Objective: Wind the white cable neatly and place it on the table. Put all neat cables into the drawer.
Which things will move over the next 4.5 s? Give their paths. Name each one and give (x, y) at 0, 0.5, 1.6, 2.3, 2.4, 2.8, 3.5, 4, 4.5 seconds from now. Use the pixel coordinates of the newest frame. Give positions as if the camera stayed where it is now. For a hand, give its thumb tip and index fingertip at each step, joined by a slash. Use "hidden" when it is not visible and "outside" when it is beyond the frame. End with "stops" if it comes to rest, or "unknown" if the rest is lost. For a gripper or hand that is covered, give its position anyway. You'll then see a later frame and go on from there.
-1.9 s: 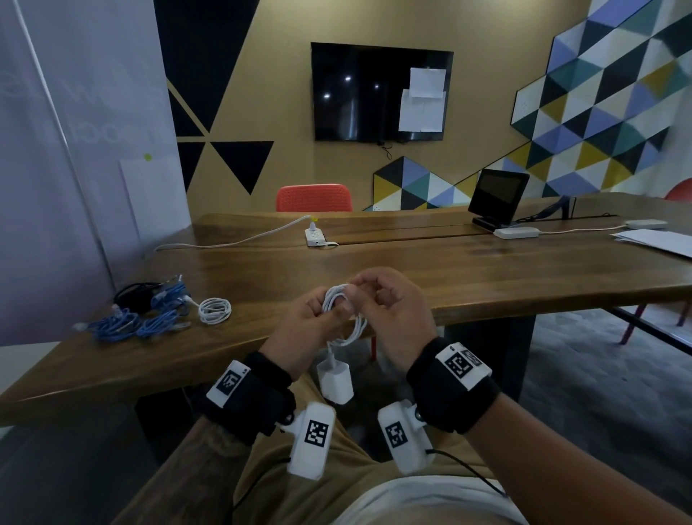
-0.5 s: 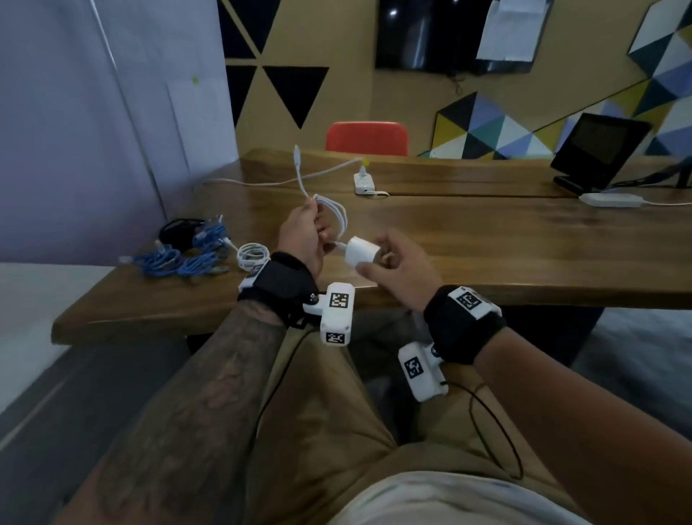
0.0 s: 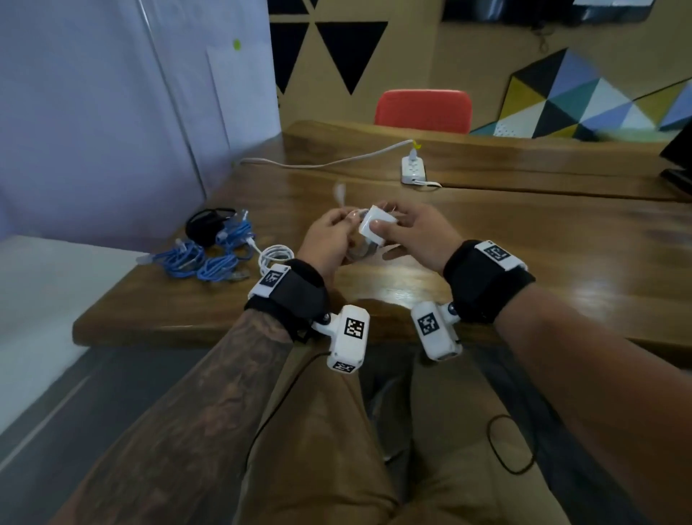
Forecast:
white charger with cable: (369, 228) (297, 212) (281, 226) stops
coiled blue cable: (235, 232) (235, 232) (235, 232) (235, 232) (235, 232) (235, 232) (235, 232) (225, 230) (191, 204)
white drawer: hidden (73, 386) (73, 386) outside outside outside (124, 428) stops
left hand: (358, 215)/(363, 213) (285, 218)/(300, 216) (175, 321)/(180, 332) (117, 510)/outside (123, 510)/(94, 505) (87, 428)/(75, 429) (167, 304)/(163, 319) (205, 247)/(207, 252) (179, 202)/(198, 219)
right hand: (373, 223)/(372, 213) (296, 205)/(304, 202) (234, 210)/(238, 206) (67, 446)/(48, 416) (79, 440)/(57, 407) (116, 418)/(116, 412) (186, 274)/(199, 278) (231, 235)/(227, 229) (203, 226)/(204, 226)

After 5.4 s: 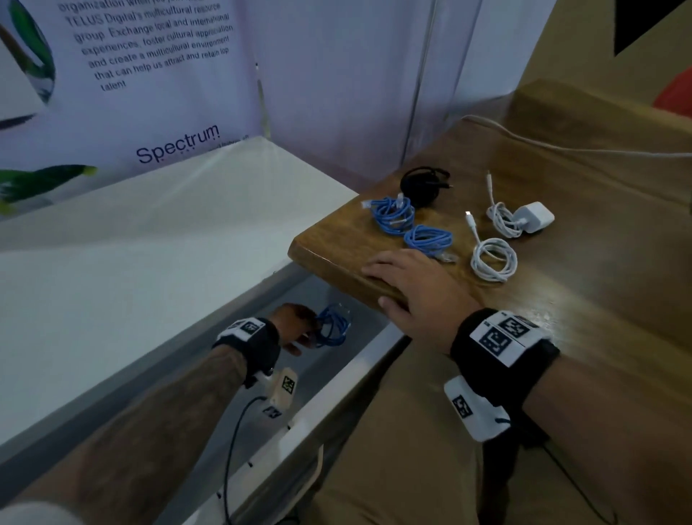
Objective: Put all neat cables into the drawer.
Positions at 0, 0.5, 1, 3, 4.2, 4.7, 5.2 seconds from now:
coiled blue cable: (332, 326) (351, 325) (370, 323) stops
coiled blue cable: (391, 213) (391, 213) (391, 213) (391, 213) (318, 306) (328, 360) (331, 367)
right hand: (381, 299)/(362, 269) (382, 299)/(364, 272) (380, 298)/(362, 269) (375, 275)/(383, 243) (363, 275)/(351, 251) (365, 285)/(364, 257) (365, 285)/(364, 258)

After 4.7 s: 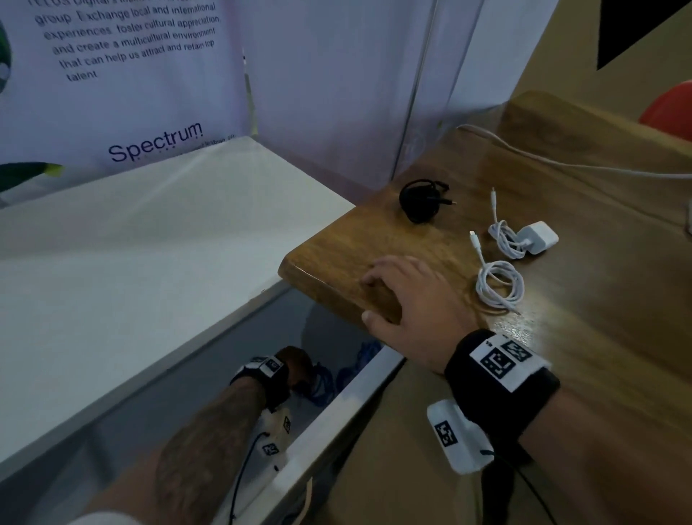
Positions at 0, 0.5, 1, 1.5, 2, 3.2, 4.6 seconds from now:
coiled white cable: (500, 285) (500, 285) (447, 290) (392, 296) (306, 342) hidden hidden
black charger with cable: (422, 200) (422, 200) (422, 200) (422, 200) (422, 200) (422, 200) (319, 302)
left hand: (311, 373)/(309, 370) (307, 387)/(299, 386) (349, 348)/(335, 365) (385, 298)/(374, 328) (293, 347)/(293, 352) (334, 323)/(331, 317) (305, 298)/(300, 296)
right hand: (365, 312)/(364, 280) (365, 312)/(363, 280) (440, 274)/(454, 240) (398, 327)/(411, 325) (357, 308)/(367, 291) (367, 298)/(373, 275) (349, 322)/(341, 305)

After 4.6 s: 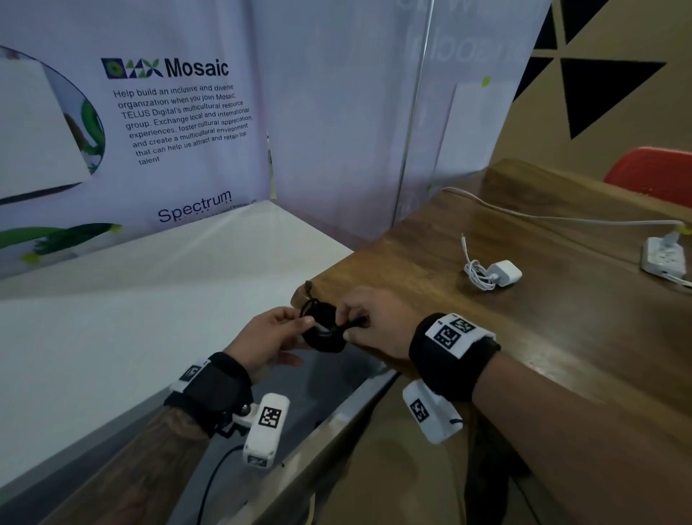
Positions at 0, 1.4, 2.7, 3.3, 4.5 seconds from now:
white charger with cable: (491, 275) (491, 275) (371, 305) (309, 358) (310, 400)
black charger with cable: (323, 326) (334, 379) stops
left hand: (312, 320)/(308, 320) (325, 364)/(324, 369) (349, 303)/(350, 316) (281, 354)/(287, 351) (297, 377)/(285, 358)
right hand: (346, 336)/(340, 322) (359, 340)/(356, 298) (347, 370)/(340, 342) (351, 329)/(347, 313) (346, 331)/(351, 300)

